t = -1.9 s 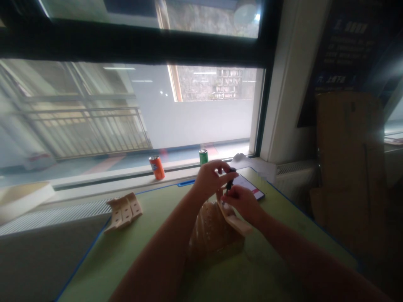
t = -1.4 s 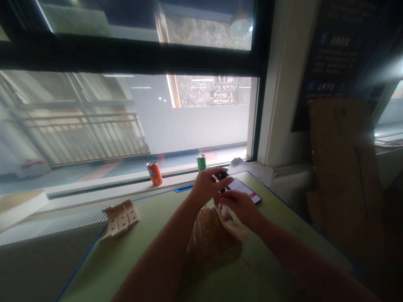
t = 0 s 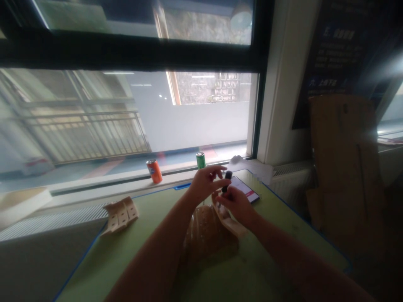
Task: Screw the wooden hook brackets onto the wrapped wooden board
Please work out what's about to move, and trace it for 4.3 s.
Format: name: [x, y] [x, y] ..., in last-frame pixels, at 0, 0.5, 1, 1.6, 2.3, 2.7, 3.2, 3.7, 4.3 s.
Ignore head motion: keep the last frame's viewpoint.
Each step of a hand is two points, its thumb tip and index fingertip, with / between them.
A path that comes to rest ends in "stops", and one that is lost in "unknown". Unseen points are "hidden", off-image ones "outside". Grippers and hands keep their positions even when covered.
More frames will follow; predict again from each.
black-handled screwdriver: [225, 185] [228, 188] [220, 188] [227, 187] [217, 193] [222, 185] stops
left hand: [229, 182]/[228, 172] [232, 183]/[235, 180] [230, 177]/[230, 172] [229, 180]/[233, 179] [226, 176]/[226, 176] [221, 172]/[223, 172] [230, 180]/[229, 178] [232, 181]/[232, 178] [228, 178]/[231, 180]

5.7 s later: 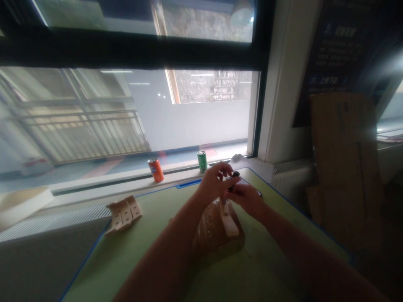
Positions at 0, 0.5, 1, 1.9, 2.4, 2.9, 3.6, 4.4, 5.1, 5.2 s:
left hand: [238, 179]/[234, 173] [244, 184]/[248, 179] [237, 177]/[229, 169] [236, 177]/[228, 171] [233, 171]/[234, 174] [233, 173]/[228, 169] [234, 176]/[230, 170] [237, 177]/[231, 177] [234, 179]/[229, 173] [235, 179]/[231, 173]

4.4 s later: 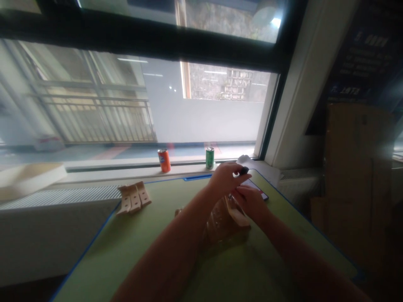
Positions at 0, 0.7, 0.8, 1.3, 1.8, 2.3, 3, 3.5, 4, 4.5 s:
left hand: [250, 177]/[243, 177] [247, 179]/[241, 172] [248, 178]/[244, 172] [246, 176]/[243, 171] [250, 177]/[256, 171] [249, 173]/[247, 171] [250, 176]/[249, 161] [247, 174]/[247, 174] [250, 179]/[245, 171] [246, 171]/[249, 171]
right hand: [233, 191]/[234, 198] [233, 191]/[235, 200] [232, 191]/[236, 200] [232, 191]/[232, 199] [233, 192]/[234, 199] [232, 191]/[232, 198] [233, 192]/[232, 197] [231, 193]/[235, 196] [234, 190]/[232, 195] [239, 187]/[235, 188]

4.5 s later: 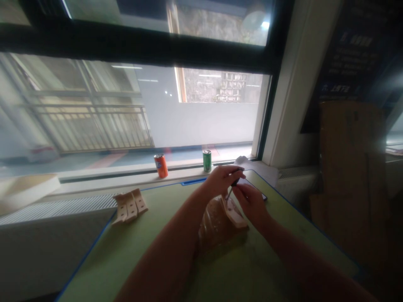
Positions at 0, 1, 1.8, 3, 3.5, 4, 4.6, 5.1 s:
black-handled screwdriver: [233, 184] [235, 184] [234, 186] [225, 175] [216, 183] [218, 180] [221, 172] [235, 177]
left hand: [242, 173]/[246, 172] [245, 175]/[248, 171] [247, 176]/[250, 172] [226, 161]/[228, 167] [220, 161]/[224, 169] [218, 157]/[223, 167] [218, 161]/[222, 165] [241, 168]/[239, 166]
right hand: [236, 189]/[233, 190] [238, 188]/[234, 189] [237, 188]/[235, 191] [242, 228]/[247, 222] [240, 225]/[239, 219] [245, 224]/[239, 210] [241, 229]/[239, 217] [240, 190]/[236, 190]

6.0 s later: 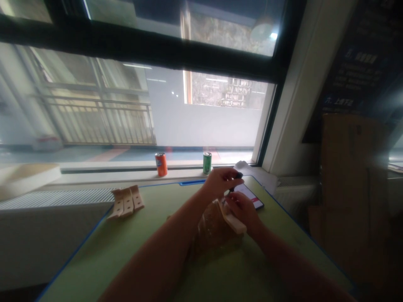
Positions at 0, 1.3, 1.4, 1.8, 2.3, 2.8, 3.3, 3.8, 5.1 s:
left hand: [243, 182]/[240, 178] [244, 184]/[247, 183] [243, 183]/[247, 184] [243, 182]/[237, 176] [243, 183]/[240, 179] [241, 184]/[245, 184] [242, 180]/[243, 177] [240, 182]/[236, 177] [243, 184]/[240, 179]

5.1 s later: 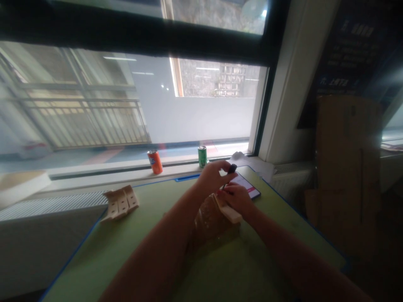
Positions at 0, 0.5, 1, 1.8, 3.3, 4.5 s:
black-handled screwdriver: [228, 178] [226, 176] [225, 179] [225, 179] [223, 176] [220, 179]
left hand: [237, 175]/[233, 170] [234, 175]/[232, 165] [233, 177]/[235, 178] [231, 172]/[234, 170] [229, 180]/[227, 179] [226, 179]/[227, 180]
right hand: [220, 191]/[222, 197] [220, 192]/[222, 198] [220, 192]/[222, 198] [223, 189]/[220, 192] [221, 168]/[226, 171] [217, 168]/[227, 171]

